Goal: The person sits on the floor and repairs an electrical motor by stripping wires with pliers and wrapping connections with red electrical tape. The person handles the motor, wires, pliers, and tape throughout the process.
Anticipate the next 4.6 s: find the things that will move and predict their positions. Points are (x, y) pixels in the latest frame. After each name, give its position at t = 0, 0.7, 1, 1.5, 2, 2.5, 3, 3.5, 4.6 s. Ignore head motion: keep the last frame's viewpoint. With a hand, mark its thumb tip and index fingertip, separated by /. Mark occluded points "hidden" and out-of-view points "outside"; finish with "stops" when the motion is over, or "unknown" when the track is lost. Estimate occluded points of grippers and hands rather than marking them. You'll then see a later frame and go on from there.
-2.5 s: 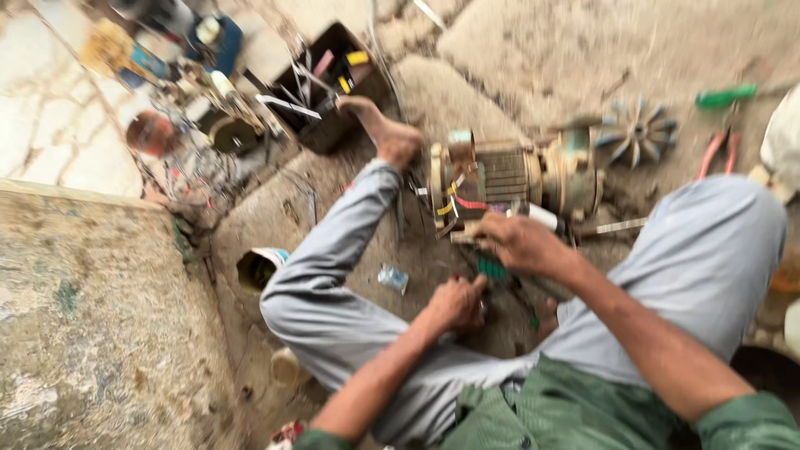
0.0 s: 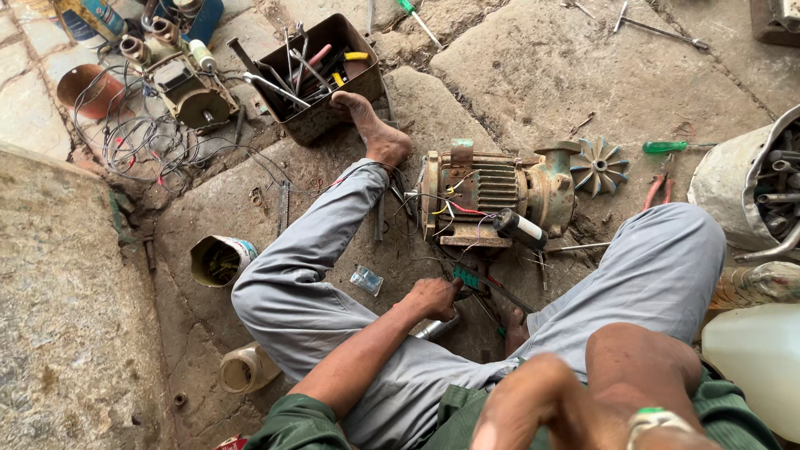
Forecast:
red-handled combination pliers: hidden hidden hidden hidden (489, 259) (496, 251) (506, 263) (529, 258) (562, 263)
black capacitor with white label: (522, 229) (522, 229) (534, 227) (551, 224) (565, 218) (570, 218) (587, 227) (606, 238) (629, 247)
thin black lead wire: hidden hidden hidden hidden (485, 196) (485, 196) (539, 247) (559, 253) (583, 264)
left hand: (443, 312)/(454, 287) (471, 318)/(481, 293) (492, 316)/(492, 294) (468, 310)/(465, 295) (475, 284)/(484, 262) (482, 275)/(489, 255) (495, 290)/(506, 272) (532, 268)/(527, 255) (561, 275)/(558, 263)

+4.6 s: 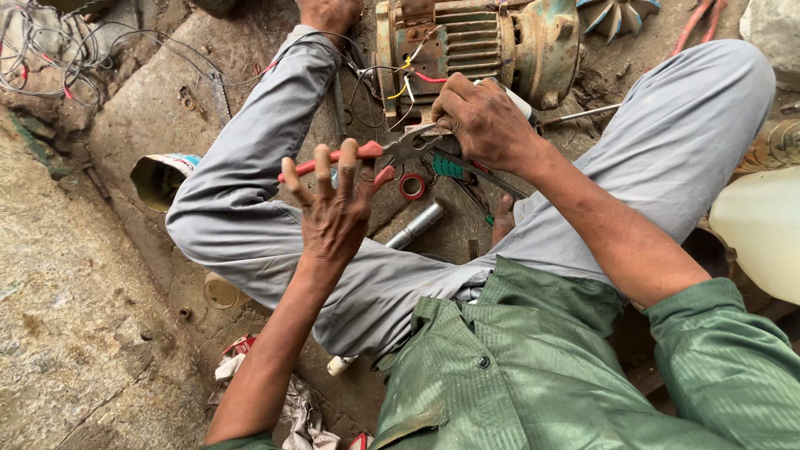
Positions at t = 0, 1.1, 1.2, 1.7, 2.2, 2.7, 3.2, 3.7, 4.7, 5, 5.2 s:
red-handled combination pliers: (379, 154) (430, 148) (431, 153) (451, 163) (460, 160) (483, 157) (488, 178) (479, 150) (503, 151) (489, 160) (512, 186)
black capacitor with white label: (516, 104) (551, 108) (551, 107) (567, 108) (579, 109) (578, 110) (583, 111) (582, 107) (589, 106) (588, 104) (603, 130)
thin black lead wire: (422, 150) (458, 145) (458, 146) (481, 136) (483, 148) (493, 142) (506, 144) (495, 152) (497, 150) (506, 140) (511, 150)
left hand: (378, 177)/(366, 153) (421, 170)/(408, 149) (423, 171)/(412, 149) (415, 195)/(427, 179) (417, 198)/(433, 171) (457, 175)/(442, 156) (452, 216)/(459, 212) (444, 174)/(441, 159) (466, 169)/(456, 148) (454, 189)/(452, 180) (465, 212)/(484, 193)
right hand: (444, 119)/(442, 116) (479, 120)/(477, 121) (480, 118)/(479, 120) (500, 119)/(491, 122) (515, 121)/(505, 127) (507, 127)/(506, 127) (518, 132)/(511, 130) (517, 127)/(514, 129) (520, 130)/(518, 128) (531, 126)/(520, 125) (543, 142)/(533, 135)

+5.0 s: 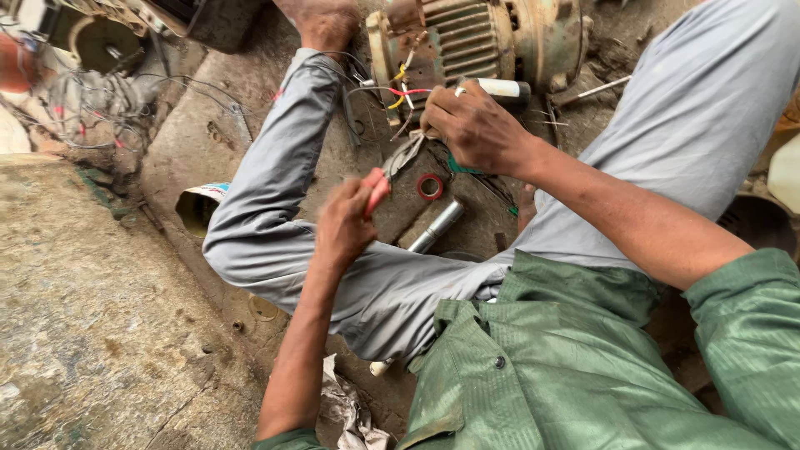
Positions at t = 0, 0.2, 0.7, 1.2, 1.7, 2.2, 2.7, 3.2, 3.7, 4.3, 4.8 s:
red-handled combination pliers: (382, 177) (414, 188) (379, 176) (422, 188) stops
black capacitor with white label: (499, 90) (524, 116) (520, 131) (541, 126) (552, 132) (542, 131) (544, 117) (557, 113) (557, 119) (566, 118) (561, 126)
thin black lead wire: (416, 146) (425, 158) (445, 185) (462, 181) (472, 188) (464, 186) (467, 173) (485, 167) (491, 172) stops
left hand: (378, 208)/(376, 198) (398, 233)/(417, 208) (397, 197)/(393, 213) (333, 168)/(319, 164) (334, 184)/(334, 177) (322, 178)/(326, 176) (332, 138)/(335, 142) (342, 166)/(343, 160) (340, 179)/(347, 179) (356, 166)/(356, 167) (368, 169)/(358, 159)
right hand: (446, 124)/(432, 125) (466, 142)/(452, 135) (455, 170)/(450, 159) (473, 163)/(468, 152) (480, 172)/(477, 161) (473, 169)/(470, 158) (478, 159)/(477, 148) (487, 152)/(488, 141) (495, 155)/(495, 146) (513, 147)/(504, 145) (506, 153)/(501, 152)

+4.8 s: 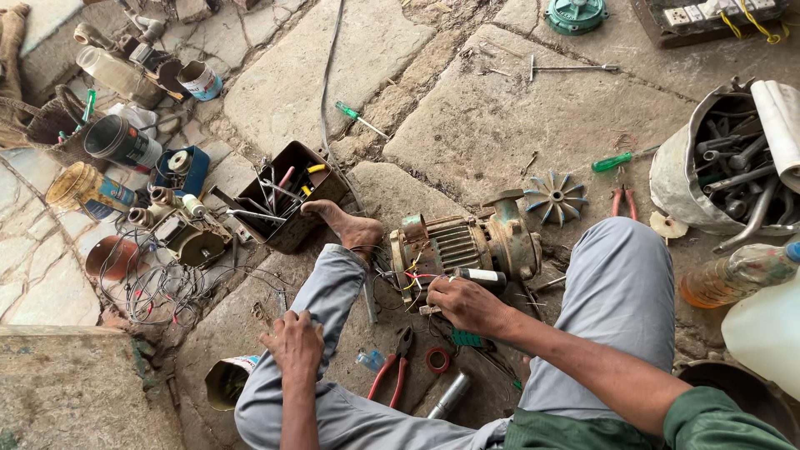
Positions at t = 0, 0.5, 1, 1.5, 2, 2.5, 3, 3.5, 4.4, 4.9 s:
black capacitor with white label: (481, 278) (470, 273) (463, 275) (464, 288) (416, 301) (410, 296) (412, 285) (423, 283) (391, 293) (391, 293)
thin black lead wire: (431, 323) (420, 321) (412, 325) (394, 328) (375, 331) (365, 326) (367, 330) (375, 328) hidden hidden
left hand: (315, 322)/(307, 313) (294, 323)/(293, 324) (279, 324)/(280, 321) (302, 336)/(293, 331) (379, 345)/(375, 330) (367, 333)/(361, 328) (400, 373)/(403, 366) (404, 376)/(404, 372) (361, 357)/(364, 340) (354, 347)/(353, 332)
right hand: (439, 303)/(434, 301) (428, 304)/(423, 300) (421, 308)/(417, 301) (429, 315)/(416, 313) (386, 329)/(377, 321) (379, 324)/(370, 321) (378, 312)/(370, 304) (385, 314)/(379, 305) (368, 352)/(369, 343) (366, 332)/(362, 325)

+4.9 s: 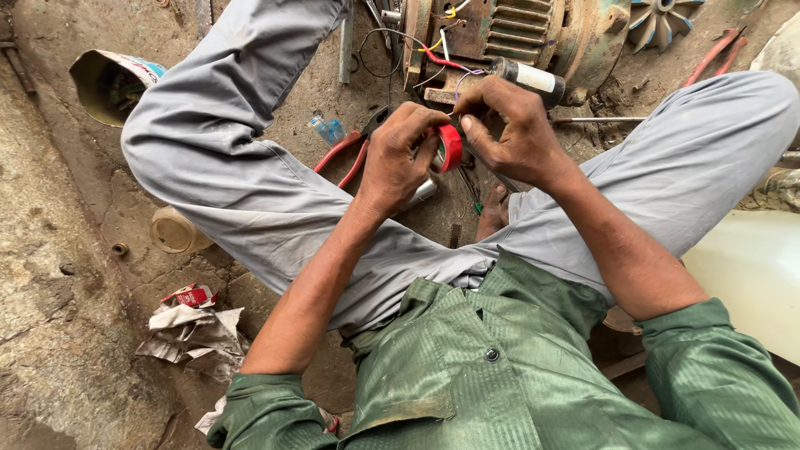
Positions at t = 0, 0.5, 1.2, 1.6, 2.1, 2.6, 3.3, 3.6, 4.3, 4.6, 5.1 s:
red electrical tape roll: (446, 148) (438, 140) (439, 142) (444, 141) (447, 141) (451, 142) (452, 143) (452, 141) (454, 143) (448, 145) (401, 100)
left hand: (436, 136)/(445, 117) (431, 128)/(438, 109) (432, 133)/(438, 117) (438, 131)/(444, 114) (440, 131)/(448, 113) (444, 135)/(451, 116) (444, 135)/(454, 112) (447, 133)/(453, 112) (446, 129)/(455, 109) (452, 131)/(455, 102) (430, 111)/(419, 109)
right hand: (464, 125)/(461, 113) (443, 151)/(454, 127) (458, 141)/(463, 133) (463, 143)/(470, 132) (469, 135)/(473, 126) (472, 133)/(479, 128) (473, 140)/(478, 131) (482, 131)/(482, 125) (480, 124)/(485, 116) (476, 123)/(480, 116) (485, 102)/(475, 92)

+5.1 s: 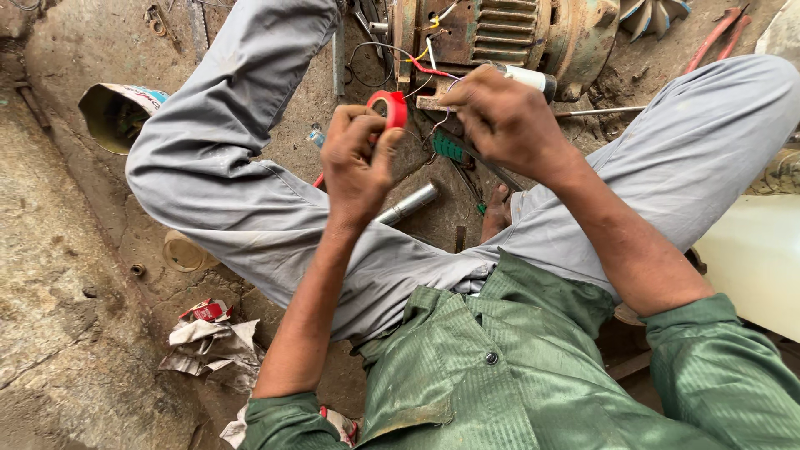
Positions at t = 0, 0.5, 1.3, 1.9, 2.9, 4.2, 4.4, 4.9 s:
red electrical tape roll: (388, 111) (465, 163) (439, 109) (444, 123) (447, 129) (443, 115) stops
thin black lead wire: (434, 129) (410, 121) (412, 113) (415, 111) (429, 118) (417, 133) (418, 115) hidden
left hand: (403, 131)/(392, 129) (455, 178)/(454, 171) (438, 136)/(440, 121) (441, 148)/(444, 137) (443, 145)/(431, 102) (444, 151)/(438, 125) (450, 142)/(443, 127) (439, 152)/(451, 116)
right hand: (460, 116)/(449, 107) (458, 99)/(452, 94) (459, 113)/(451, 84) (463, 108)/(462, 99) (461, 113)/(459, 106) (469, 130)/(468, 131) (473, 117)/(472, 103) (475, 128)/(462, 123)

